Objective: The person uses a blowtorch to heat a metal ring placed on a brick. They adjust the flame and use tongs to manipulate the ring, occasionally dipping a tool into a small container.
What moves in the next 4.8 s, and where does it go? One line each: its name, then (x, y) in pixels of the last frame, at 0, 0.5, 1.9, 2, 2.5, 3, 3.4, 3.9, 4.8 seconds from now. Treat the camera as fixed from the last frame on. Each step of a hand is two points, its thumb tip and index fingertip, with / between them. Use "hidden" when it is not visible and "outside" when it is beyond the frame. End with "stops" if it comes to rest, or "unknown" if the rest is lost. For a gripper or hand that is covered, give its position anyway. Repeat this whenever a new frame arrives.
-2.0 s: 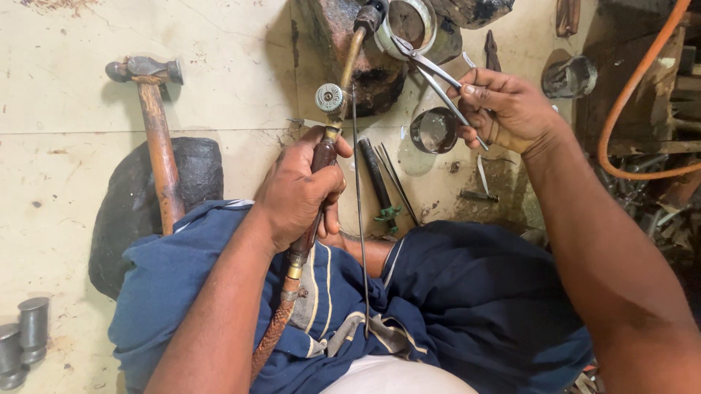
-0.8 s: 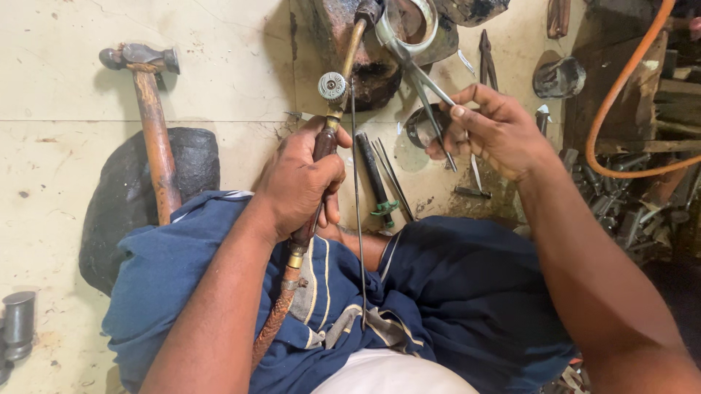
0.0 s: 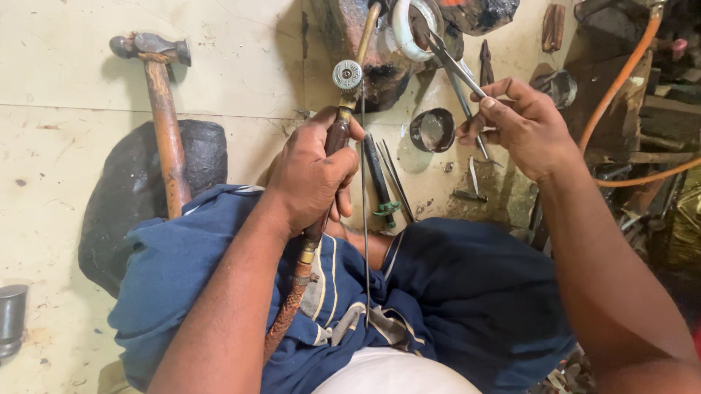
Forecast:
brass blowtorch with brown handle: (340, 127) (335, 118) (332, 117) (331, 117) (312, 113) (329, 125) (327, 125) (320, 120) (321, 126)
silver metal ring: (417, 27) (419, 27) (433, 30) (445, 26) (405, 8) (402, 19) (417, 29) (413, 33) (454, 27)
steel tongs: (461, 82) (491, 71) (471, 50) (482, 54) (439, 57) (455, 38) (489, 32) (435, 119) (461, 80)
left hand: (353, 155)/(360, 136) (349, 152)/(357, 131) (345, 147)/(353, 128) (344, 148)/(351, 127) (331, 138)/(335, 120) (341, 150)/(346, 133) (342, 151)/(346, 134) (335, 150)/(340, 129) (335, 156)/(339, 134)
right hand: (485, 98)/(477, 99) (508, 84)/(499, 86) (487, 77)/(495, 78) (496, 79)/(500, 83) (459, 81)/(464, 72) (486, 54)/(461, 42) (533, 42)/(503, 53) (446, 144)/(441, 141) (460, 97)/(458, 97)

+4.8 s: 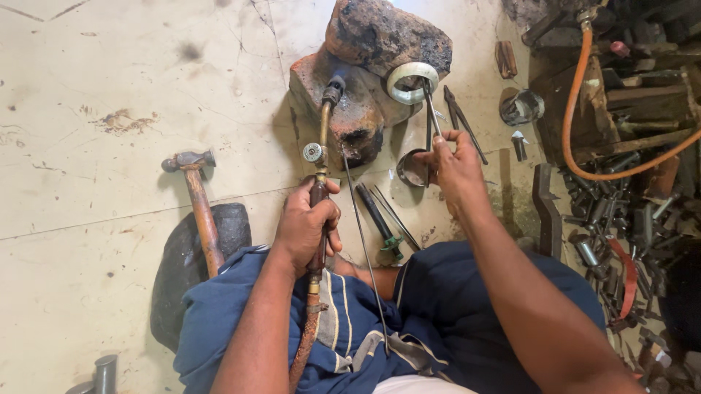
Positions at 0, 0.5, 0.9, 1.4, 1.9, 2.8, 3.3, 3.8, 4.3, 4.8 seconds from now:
brass blowtorch with brown handle: (319, 186) (320, 187) (321, 187) (322, 186) (321, 188) (322, 187) (323, 187) (323, 185) (313, 185) (304, 187)
silver metal ring: (413, 82) (413, 82) (415, 84) (407, 77) (389, 76) (393, 82) stops
steel tongs: (433, 120) (429, 124) (430, 112) (421, 111) (400, 106) (403, 109) (401, 110) (403, 117) (464, 160) (450, 185)
left hand: (334, 208)/(336, 189) (334, 206)/(336, 189) (336, 207)/(337, 189) (336, 208)/(338, 190) (336, 209)/(338, 192) (337, 208)/(339, 191) (338, 209)/(340, 191) (338, 207)/(340, 190) (329, 206)/(330, 188) (314, 205)/(317, 190)
right hand: (436, 134)/(436, 134) (437, 146)/(441, 145) (437, 130)/(442, 129) (422, 125)/(425, 124) (397, 119)/(401, 119) (400, 120)/(407, 121) (397, 118)/(400, 120) (402, 130)/(407, 127) (469, 179)/(474, 178) (420, 199)/(423, 195)

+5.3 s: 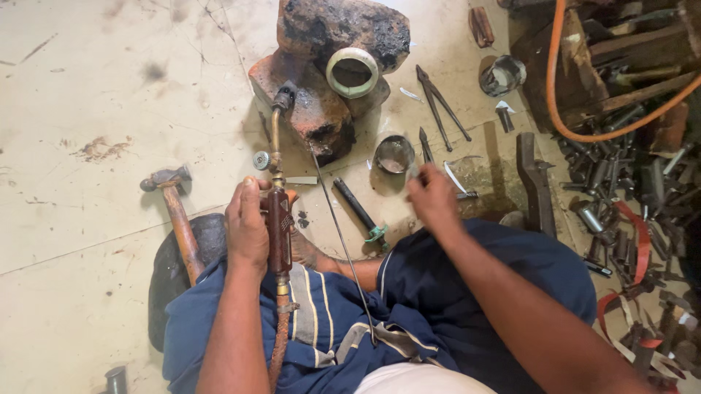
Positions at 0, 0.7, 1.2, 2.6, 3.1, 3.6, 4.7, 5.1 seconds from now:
small round metal cup: (394, 154) (400, 270) (372, 318) (341, 297) (182, 150) (200, 143) stops
thin metal tweezers: (412, 175) (430, 228) (408, 293) (389, 289) (386, 105) (371, 95) stops
left hand: (249, 181)/(270, 186) (419, 328)/(352, 240) (384, 312)/(362, 273) (368, 291)/(328, 255) (228, 139)/(160, 123) (250, 140)/(182, 123) stops
right hand: (402, 174)/(409, 166) (422, 249)/(432, 236) (469, 316)/(430, 281) (434, 297)/(405, 279) (423, 119)/(415, 111) (400, 97)/(400, 101) (407, 100)/(401, 96) (410, 99)/(407, 96)

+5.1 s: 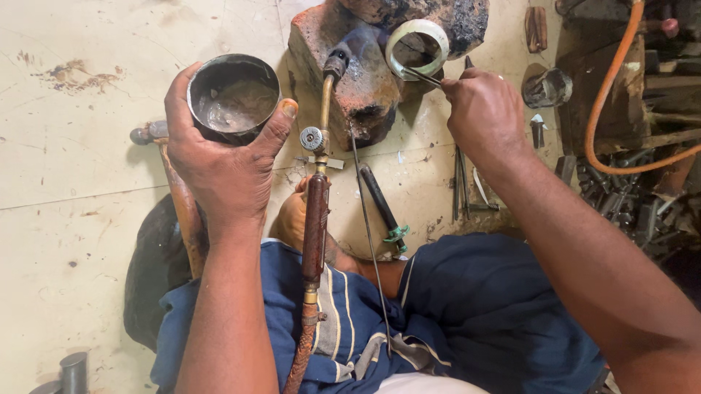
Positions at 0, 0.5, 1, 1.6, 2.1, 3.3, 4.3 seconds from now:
right hand: (453, 94)/(448, 90) (461, 87)/(445, 81) (459, 88)/(445, 85) (466, 92)/(447, 83) (470, 91)/(447, 81) (466, 94)/(448, 86) (469, 88)/(448, 83)

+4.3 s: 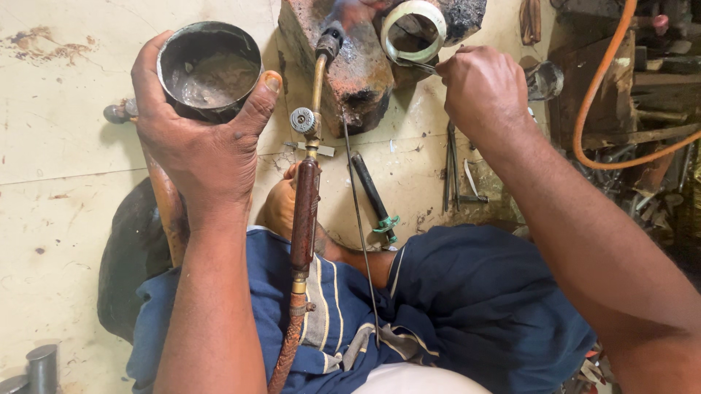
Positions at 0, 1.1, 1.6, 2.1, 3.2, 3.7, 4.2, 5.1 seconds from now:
small round metal cup: (209, 70) (343, 132) (345, 147) (346, 151) (334, 139) (337, 139) (338, 140) (349, 149)
thin metal tweezers: (427, 68) (472, 156) (388, 172) (381, 175) (467, 91) (425, 73) (431, 71) (412, 155)
left hand: (281, 82)/(184, 45) (375, 167)/(330, 72) (372, 185)/(340, 93) (369, 194)/(345, 102) (364, 176)/(325, 89) (369, 179)/(330, 88) (370, 179)/(332, 89) (374, 188)/(349, 96)
right hand: (462, 78)/(442, 72) (510, 192)/(510, 162) (442, 212)/(421, 178) (434, 212)/(412, 179) (495, 116)/(500, 105) (443, 86)/(439, 82) (449, 84)/(446, 80) (443, 189)/(435, 164)

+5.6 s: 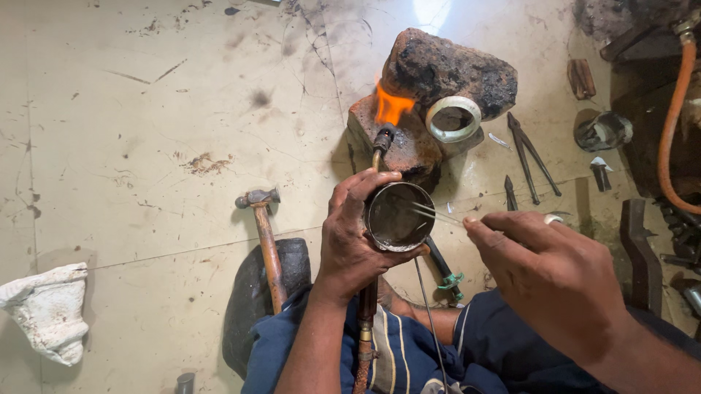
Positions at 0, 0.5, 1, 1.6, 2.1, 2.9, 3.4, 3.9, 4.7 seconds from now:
thin metal tweezers: (449, 219) (439, 218) (446, 217) (444, 208) (445, 211) (446, 211) (439, 212) (436, 209) (447, 214)
right hand: (473, 252)/(463, 234) (468, 249)/(458, 233) (477, 241)/(467, 223) (477, 237)/(464, 217) (483, 239)/(466, 217) (488, 236)/(475, 218) (467, 237)/(458, 217) (479, 237)/(473, 223) (486, 240)/(476, 222)

